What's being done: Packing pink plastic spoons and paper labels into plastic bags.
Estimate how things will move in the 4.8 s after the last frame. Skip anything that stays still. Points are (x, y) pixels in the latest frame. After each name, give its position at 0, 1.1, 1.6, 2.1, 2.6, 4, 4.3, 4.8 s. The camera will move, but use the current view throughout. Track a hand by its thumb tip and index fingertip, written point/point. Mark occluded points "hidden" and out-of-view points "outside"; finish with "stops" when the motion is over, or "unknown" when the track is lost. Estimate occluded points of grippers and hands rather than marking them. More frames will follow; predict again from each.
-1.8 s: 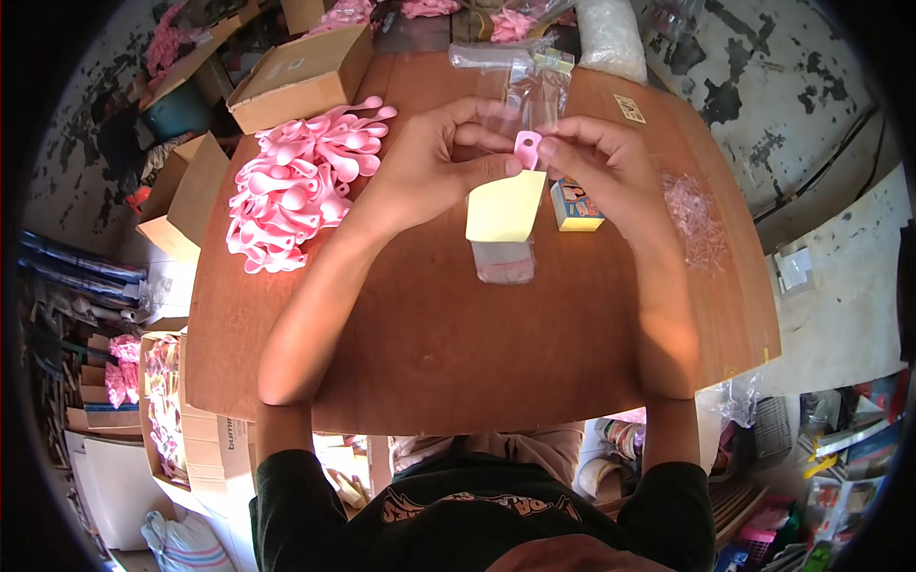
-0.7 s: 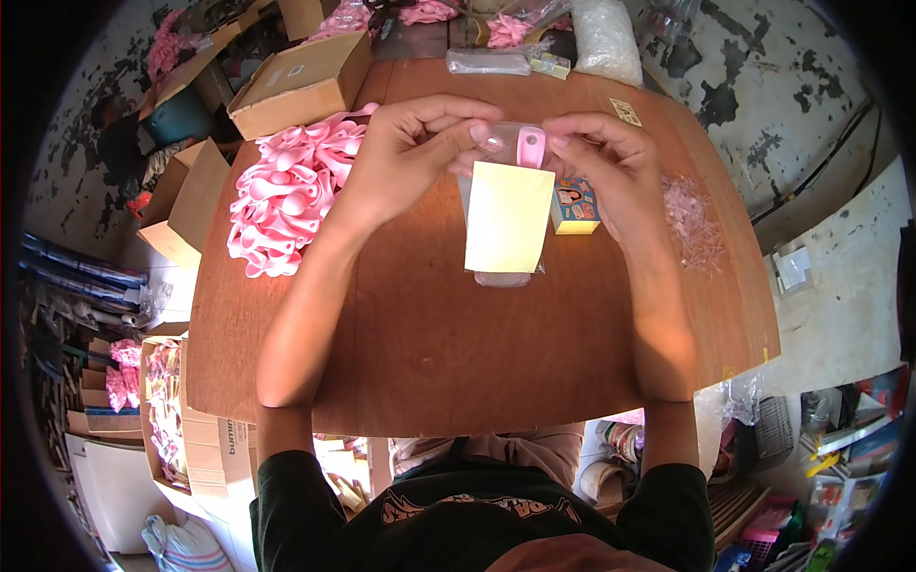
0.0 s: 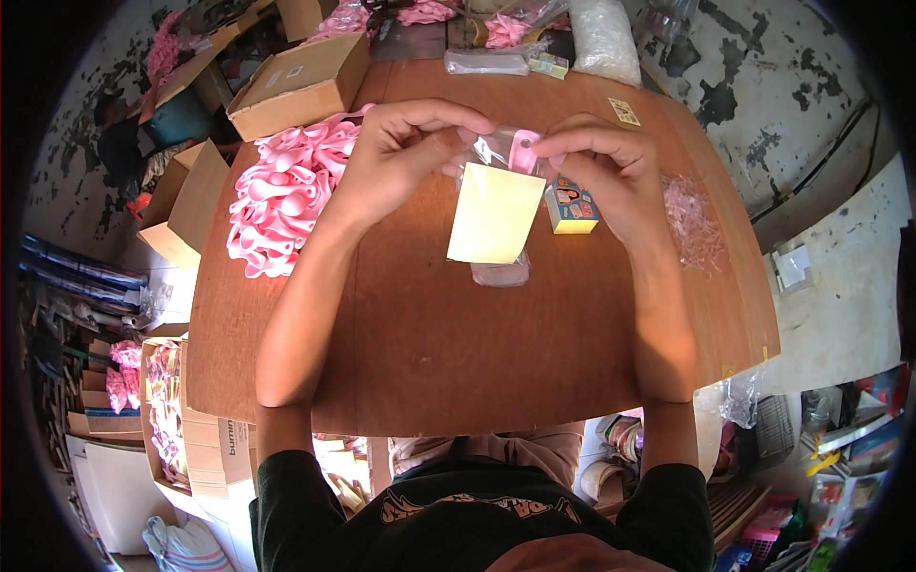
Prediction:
clear bag packed with pink spoon and yellow label: (498, 197) (398, 307) hidden hidden hidden hidden hidden hidden
clear plastic bag: (501, 272) (501, 272) (501, 272) (501, 272) (498, 232) (479, 158) (502, 188) (507, 191)
yellow-backed paper label: (572, 202) (572, 202) (572, 202) (572, 202) (572, 202) (591, 123) (560, 133) (524, 191)
left hand: (463, 133)/(486, 125) (358, 297)/(366, 238) (316, 478)/(304, 452) (460, 476)/(472, 463) (488, 256)/(482, 220) (464, 168)/(467, 164) (483, 188)/(487, 190) (497, 209)/(496, 207)
right hand: (560, 158)/(537, 149) (578, 144)/(575, 128) (535, 166)/(527, 158) (499, 252)/(501, 246) (522, 231)/(521, 232) (629, 134)/(628, 125) (614, 126)/(606, 124) (560, 174)/(558, 174)

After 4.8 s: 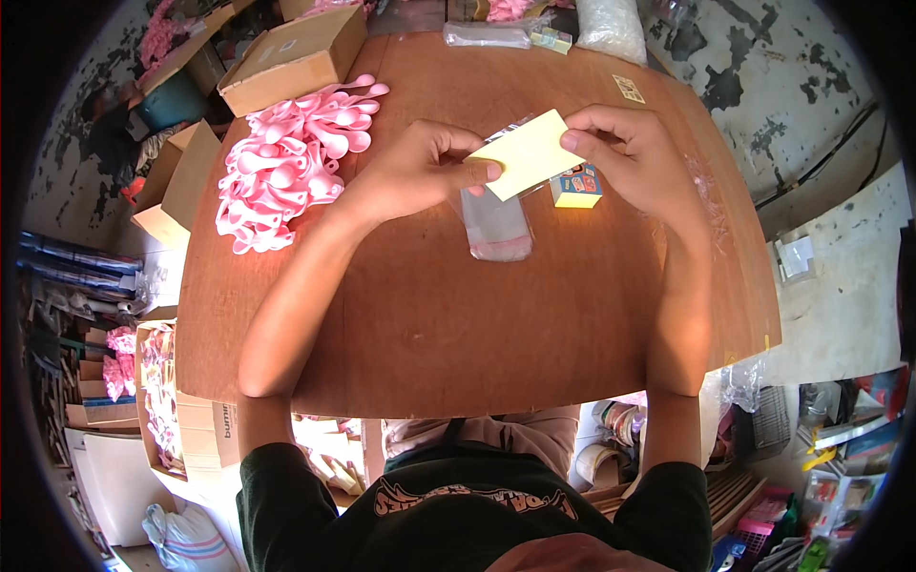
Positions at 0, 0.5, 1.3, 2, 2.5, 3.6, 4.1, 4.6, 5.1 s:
clear plastic bag: (508, 154) (502, 187) (461, 231) (379, 129) (387, 140) (453, 204) (480, 196) (489, 196) (470, 180)
yellow-backed paper label: (527, 154) (497, 195) (453, 242) (316, 161) (334, 167) (442, 218) (473, 215) (483, 214) (463, 197)
pink plastic spoon: hidden hidden hidden hidden hidden (547, 112) (571, 89) (542, 105) (500, 140)
left hand: (497, 175)/(496, 174) (512, 171)/(514, 163) (504, 200)/(527, 149) (395, 102)/(410, 50) (392, 108)/(404, 56) (488, 186)/(503, 134) (508, 172)/(517, 118) (507, 174)/(517, 131) (489, 126)/(506, 121)
right hand: (565, 140)/(563, 140) (539, 163)/(534, 155) (535, 190)/(527, 181) (343, 142)/(347, 110) (404, 173)/(401, 159) (565, 89)/(572, 57) (585, 75)/(620, 38) (558, 87)/(582, 41) (530, 114)/(541, 86)

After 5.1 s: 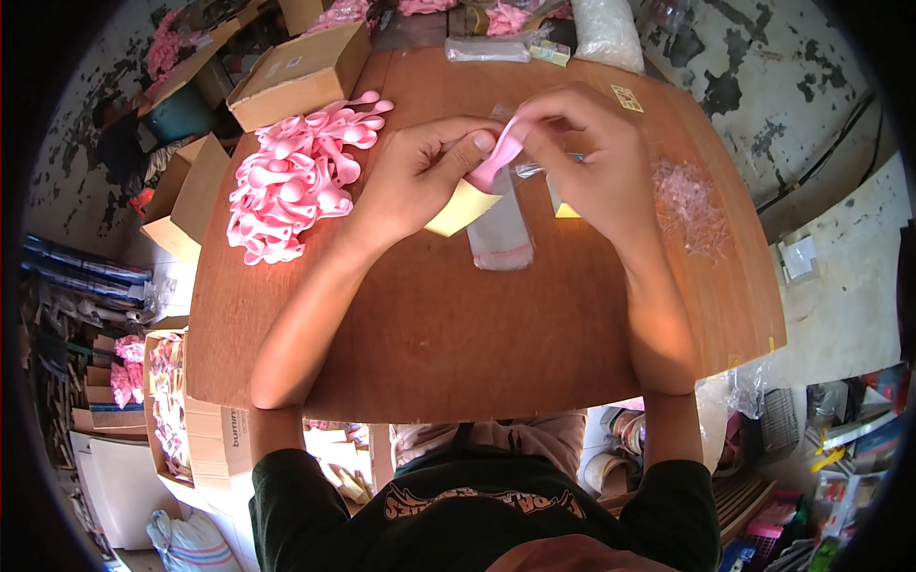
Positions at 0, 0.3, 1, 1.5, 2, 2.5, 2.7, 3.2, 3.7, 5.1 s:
clear plastic bag: (469, 193) (464, 210) (472, 222) (468, 160) (488, 179) (498, 171) (521, 160) (497, 150) (502, 149) (484, 181)
yellow-backed paper label: (461, 209) (444, 231) (450, 243) (448, 197) (475, 210) (493, 185) (522, 195) (485, 179) (493, 181) (481, 195)
pink plastic spoon: (497, 154) (492, 176) (512, 211) (500, 132) (525, 159) (516, 167) (538, 174) (512, 135) (520, 128) (510, 132)
left hand: (486, 141)/(504, 136) (490, 149)/(503, 134) (491, 184)/(508, 158) (457, 100)/(470, 82) (490, 131)/(502, 125) (491, 130)/(448, 71) (517, 191)/(491, 105) (517, 196)/(501, 121) (464, 123)/(476, 108) (427, 120)/(447, 108)
right hand: (524, 128)/(533, 102) (520, 141)/(528, 126) (539, 147)/(537, 146) (688, 148)/(685, 142) (545, 122)/(540, 118) (534, 138)/(539, 134) (544, 132)/(545, 131) (537, 131)/(526, 115) (529, 124)/(518, 118) (548, 143)/(526, 133)

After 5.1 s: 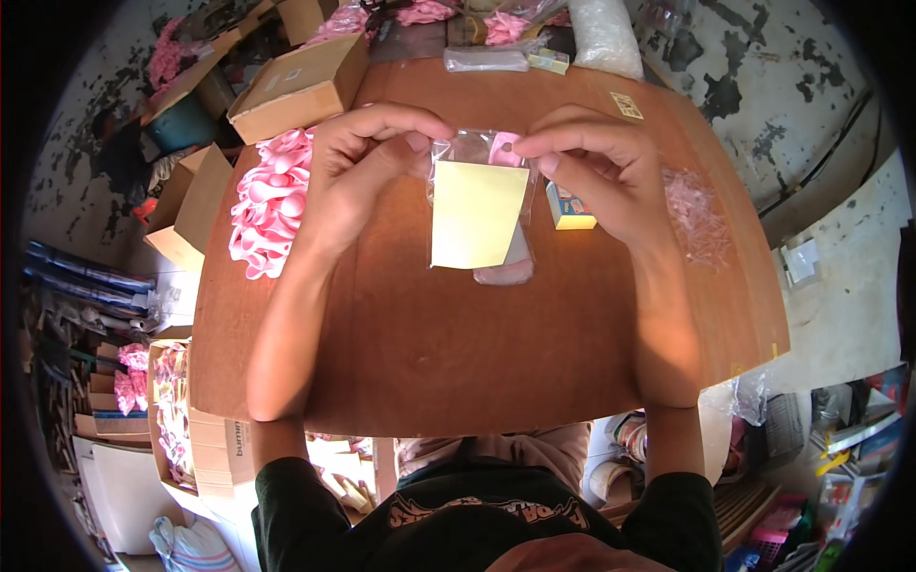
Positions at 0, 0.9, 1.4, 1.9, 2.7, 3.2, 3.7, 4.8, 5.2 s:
clear plastic bag: (479, 200) (483, 176) (130, 543) hidden hidden hidden hidden hidden hidden
yellow-backed paper label: (477, 214) (481, 191) hidden hidden hidden hidden hidden hidden hidden
pink plastic spoon: (505, 150) (511, 125) (164, 554) hidden hidden hidden hidden hidden hidden
clear plastic bag: (507, 267) (507, 267) (507, 267) (507, 267) (491, 197) (463, 181) (466, 173) (467, 176) (458, 170)
yellow-backed paper label: (570, 203) (570, 203) (570, 203) (570, 203) (570, 203) (570, 203) (570, 203) (576, 203) (553, 162)
left hand: (421, 140)/(442, 127) (448, 152)/(452, 110) unknown
right hand: (543, 160)/(521, 150) (526, 161)/(523, 121) (538, 146)/(533, 111) (502, 238)/(503, 231) (548, 203)/(549, 193) (588, 223)/(580, 195) (587, 203)/(585, 195) (585, 208)/(582, 196) (600, 130)/(598, 129)

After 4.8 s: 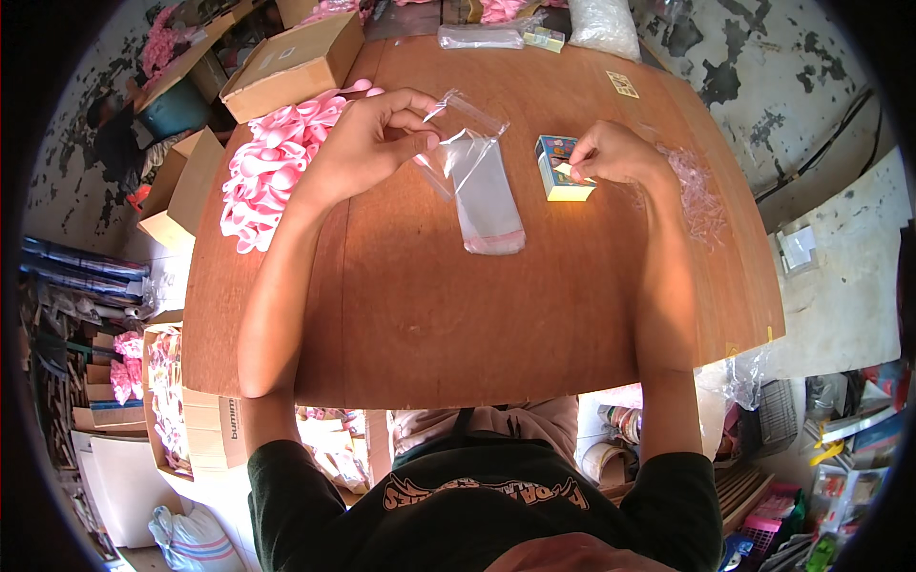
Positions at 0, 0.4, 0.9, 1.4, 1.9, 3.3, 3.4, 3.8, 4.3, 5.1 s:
clear plastic bag: (458, 143) (450, 137) (467, 161) (475, 155) (466, 145) (430, 200) (445, 184) (424, 208) (371, 128) (372, 125)
yellow-backed paper label: (565, 162) (541, 99) (508, 117) (469, 154) (446, 133) (394, 202) (405, 193) (379, 216) (327, 171) (291, 197)
left hand: (430, 138)/(435, 113) (420, 134)/(423, 109) (447, 152)/(456, 125) (459, 161)/(466, 135) (450, 148)/(457, 136) (460, 154)/(476, 131) (462, 155)/(480, 130) (468, 162)/(486, 134) (383, 125)/(387, 99) (373, 121)/(383, 83)
right hand: (579, 180)/(575, 169) (592, 97)/(591, 97) (565, 97)/(556, 95) (505, 131)/(503, 130) (499, 118)/(496, 111) (484, 186)/(462, 156) (483, 182)/(464, 157) (471, 202)/(464, 192) (463, 135)/(458, 112) (381, 193)/(375, 180)

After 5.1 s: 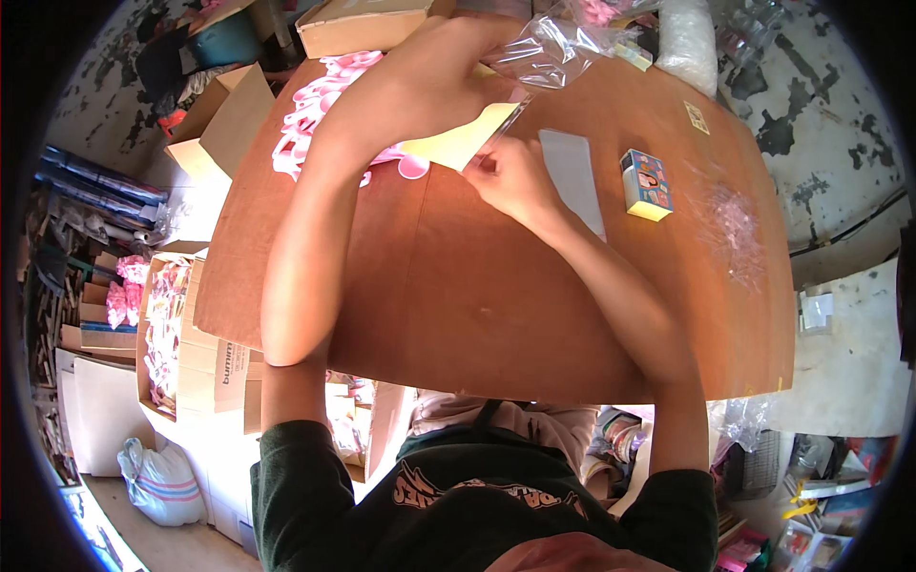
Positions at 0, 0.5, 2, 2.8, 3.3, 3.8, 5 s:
clear plastic bag: (508, 93) (539, 115) (556, 210) (593, 127) (616, 162) (627, 184) (598, 153)
yellow-backed paper label: (461, 137) (495, 159) (524, 224) (553, 168) (590, 188) (616, 202) (591, 172)
pink plastic spoon: (487, 164) (671, 113) (599, 188) (606, 132) (648, 161) (644, 199) (634, 134)
left hand: (518, 90)/(533, 55) (552, 131)/(556, 105) (594, 167)/(610, 143) (595, 98)/(597, 100) (622, 130)/(626, 133) (611, 220)/(625, 145) (593, 96)/(592, 93)
right hand: (471, 164)/(466, 150) (713, 100)/(710, 84) (640, 142)/(640, 135) (765, 176)/(765, 172) (670, 116)/(661, 111) (652, 152)/(645, 147) (651, 127)/(636, 113)

